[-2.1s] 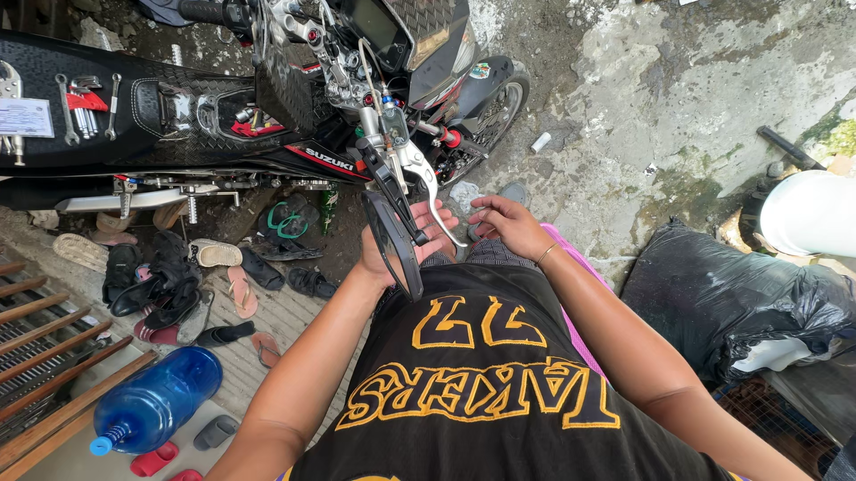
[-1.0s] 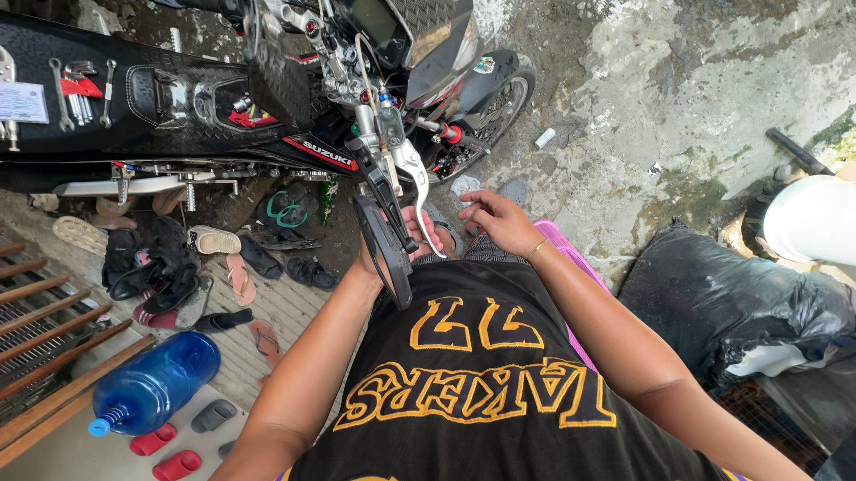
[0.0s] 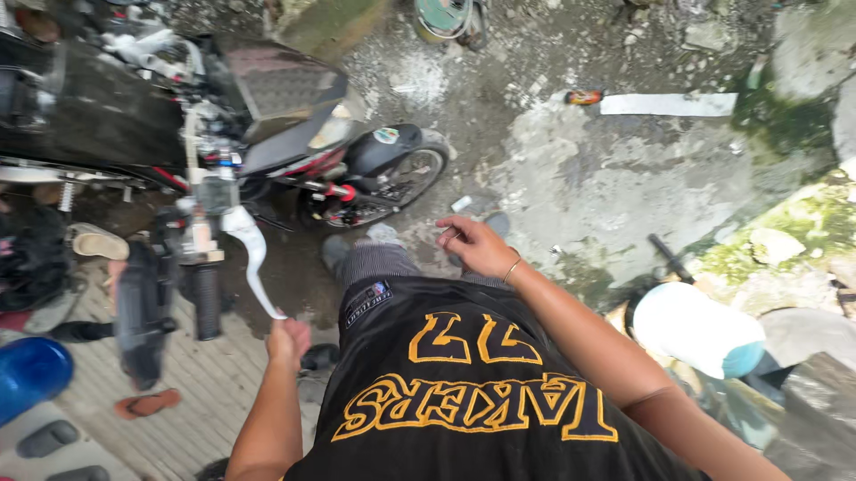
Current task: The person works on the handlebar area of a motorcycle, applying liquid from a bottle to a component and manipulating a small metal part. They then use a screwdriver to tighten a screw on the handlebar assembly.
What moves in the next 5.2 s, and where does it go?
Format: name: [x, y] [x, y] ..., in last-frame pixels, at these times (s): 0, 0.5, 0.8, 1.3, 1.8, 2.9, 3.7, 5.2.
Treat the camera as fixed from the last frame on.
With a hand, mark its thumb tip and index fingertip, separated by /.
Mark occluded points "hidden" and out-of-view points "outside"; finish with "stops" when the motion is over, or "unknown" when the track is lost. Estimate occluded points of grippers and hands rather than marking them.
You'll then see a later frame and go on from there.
left hand: [277, 305]/[298, 314] [410, 273]/[411, 282] [431, 260]/[431, 265] [449, 265]/[450, 267] [453, 332]/[457, 334] [466, 315]/[471, 312] [588, 287]/[595, 281] [459, 395]/[451, 381]
right hand: [449, 243]/[439, 226] [501, 188]/[500, 180] [472, 188]/[503, 198] [426, 253]/[435, 252] [414, 354]/[400, 348] [424, 331]/[413, 322] [480, 335]/[466, 333] [478, 355]/[451, 337]

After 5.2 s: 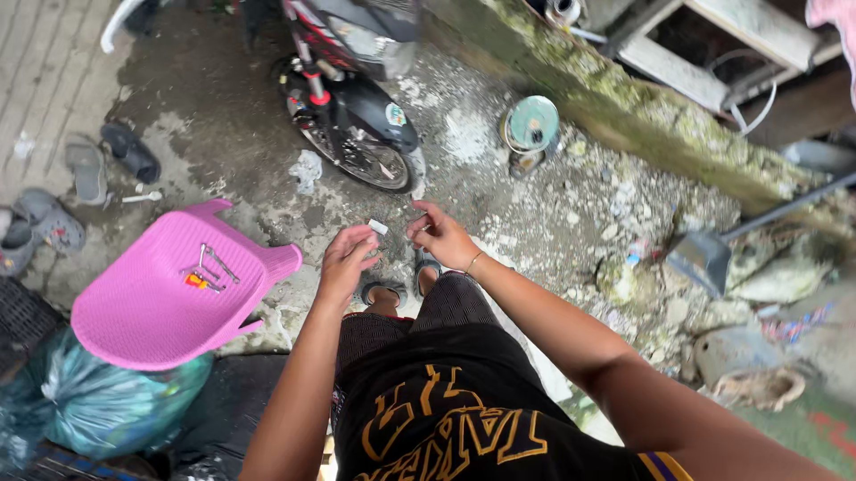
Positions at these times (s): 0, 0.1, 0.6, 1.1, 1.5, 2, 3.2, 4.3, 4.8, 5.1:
small orange bottle with black top: hidden [507, 268] [507, 268] [507, 268] [507, 268] [486, 226] [524, 189] [575, 224] [575, 171] [563, 163]
left hand: [370, 238]/[368, 229] [379, 252]/[377, 242] [463, 271]/[458, 265] [484, 215]/[488, 206] [507, 220]/[512, 220] [503, 215]/[508, 214] [561, 197]/[565, 185] [632, 234]/[635, 223] [644, 182]/[626, 160] [638, 163]/[613, 144]
right hand: [416, 236]/[413, 206] [427, 250]/[424, 220] [470, 287]/[473, 263] [521, 249]/[535, 250] [524, 239]/[531, 241] [528, 241]/[535, 239] [545, 271]/[548, 268] [690, 255]/[692, 247] [661, 205]/[679, 204] [621, 168]/[650, 159]

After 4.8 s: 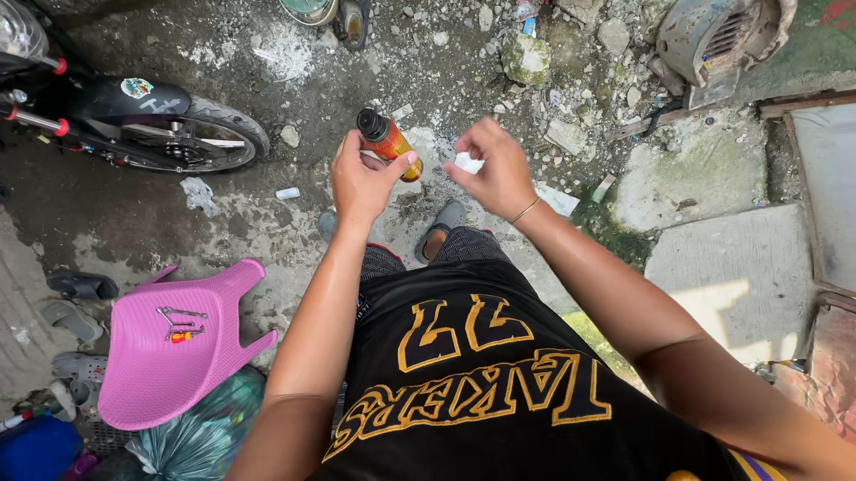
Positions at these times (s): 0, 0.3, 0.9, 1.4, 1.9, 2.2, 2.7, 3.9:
small orange bottle with black top: [391, 144] [330, 147] [97, 168] outside outside outside outside outside
left hand: [413, 156]/[380, 145] [381, 152]/[349, 146] [204, 217]/[179, 193] [54, 245]/[32, 229] outside outside outside outside
right hand: [447, 168]/[463, 152] [370, 171]/[381, 147] [202, 204]/[208, 165] [147, 225]/[126, 186] [17, 208]/outside outside outside outside

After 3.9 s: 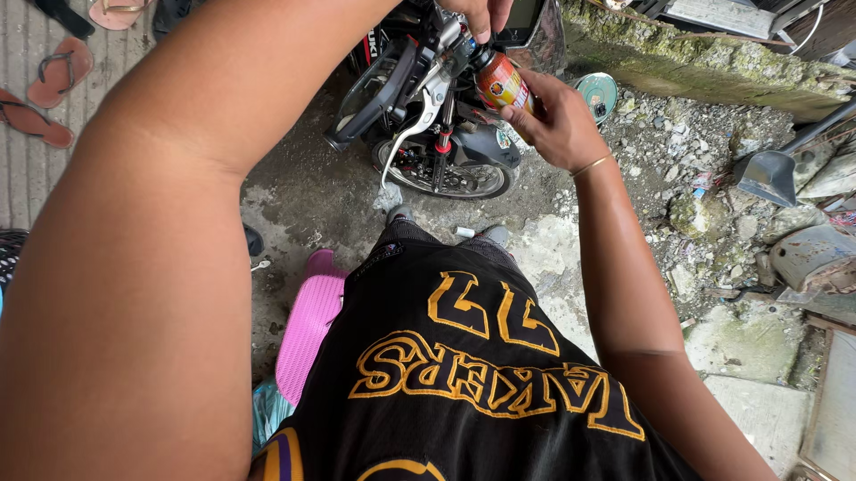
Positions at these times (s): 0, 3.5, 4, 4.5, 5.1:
small orange bottle with black top: [502, 83] [512, 75] [521, 71] [524, 78] [657, 97]
right hand: [500, 111]/[513, 73] [509, 96]/[511, 60] [519, 91]/[515, 55] [522, 96]/[512, 59] [656, 123]/[644, 79]

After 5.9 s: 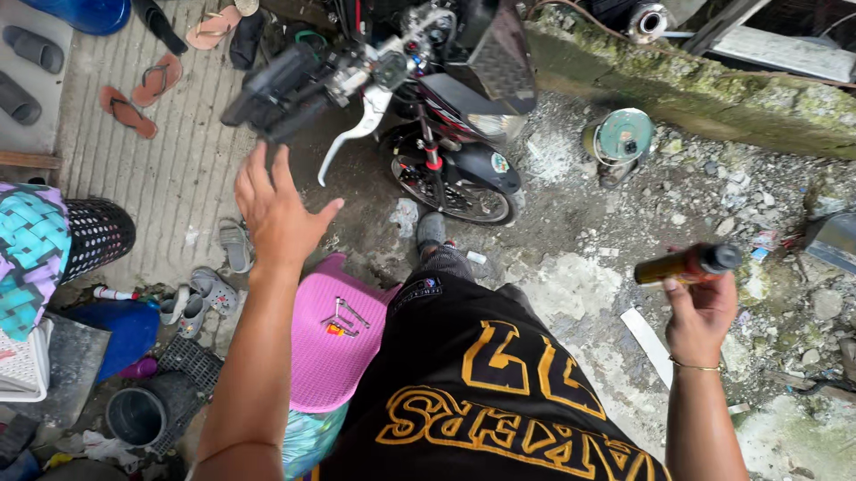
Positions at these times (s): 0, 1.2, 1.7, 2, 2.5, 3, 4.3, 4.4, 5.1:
small orange bottle with black top: [686, 265] [680, 248] [676, 245] [671, 247] [672, 248] [668, 250] [494, 212] stops
silver motorcycle brake lever: [357, 131] [383, 165] [385, 169] [386, 170] [385, 170] [389, 168] [392, 165] [395, 166] [401, 166]
left hand: [345, 205]/[291, 149] [361, 209]/[330, 143] [357, 207]/[334, 154] [358, 212]/[335, 159] [354, 205]/[329, 161] [366, 214]/[334, 166] [366, 198]/[347, 146] [366, 199]/[351, 142] [370, 202]/[361, 140]
right hand: [671, 281]/[695, 256] [660, 259]/[692, 240] [653, 256]/[688, 237] [650, 258]/[684, 238] [651, 257]/[685, 240] [647, 259]/[678, 243] [482, 234]/[498, 197] [480, 234]/[496, 198] [476, 237]/[490, 202]

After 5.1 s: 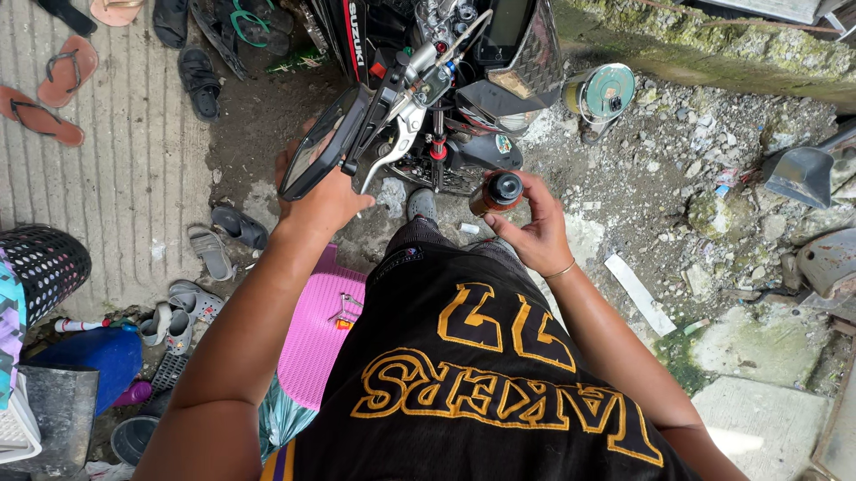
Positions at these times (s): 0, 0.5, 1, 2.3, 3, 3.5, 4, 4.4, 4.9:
small orange bottle with black top: [496, 194] [479, 193] [485, 188] [518, 212] [778, 200] [740, 142] [675, 35] [653, 26] [642, 26]
silver motorcycle brake lever: [395, 154] [368, 144] [355, 138] [390, 158] [735, 64] hidden hidden hidden hidden
left hand: [364, 193]/[341, 125] [339, 191]/[291, 135] [323, 196]/[257, 117] [355, 198]/[296, 127] [834, 212]/[840, 178] [701, 138]/[682, 138] [618, 86]/[613, 88] [619, 100]/[608, 96] [623, 94]/[609, 93]
right hand: [487, 219]/[497, 179] [480, 219]/[491, 173] [489, 214]/[499, 167] [520, 237]/[531, 197] [780, 224]/[802, 185] [738, 156]/[761, 130] [666, 41]/[682, 25] [645, 34]/[666, 11] [636, 48]/[659, 24]

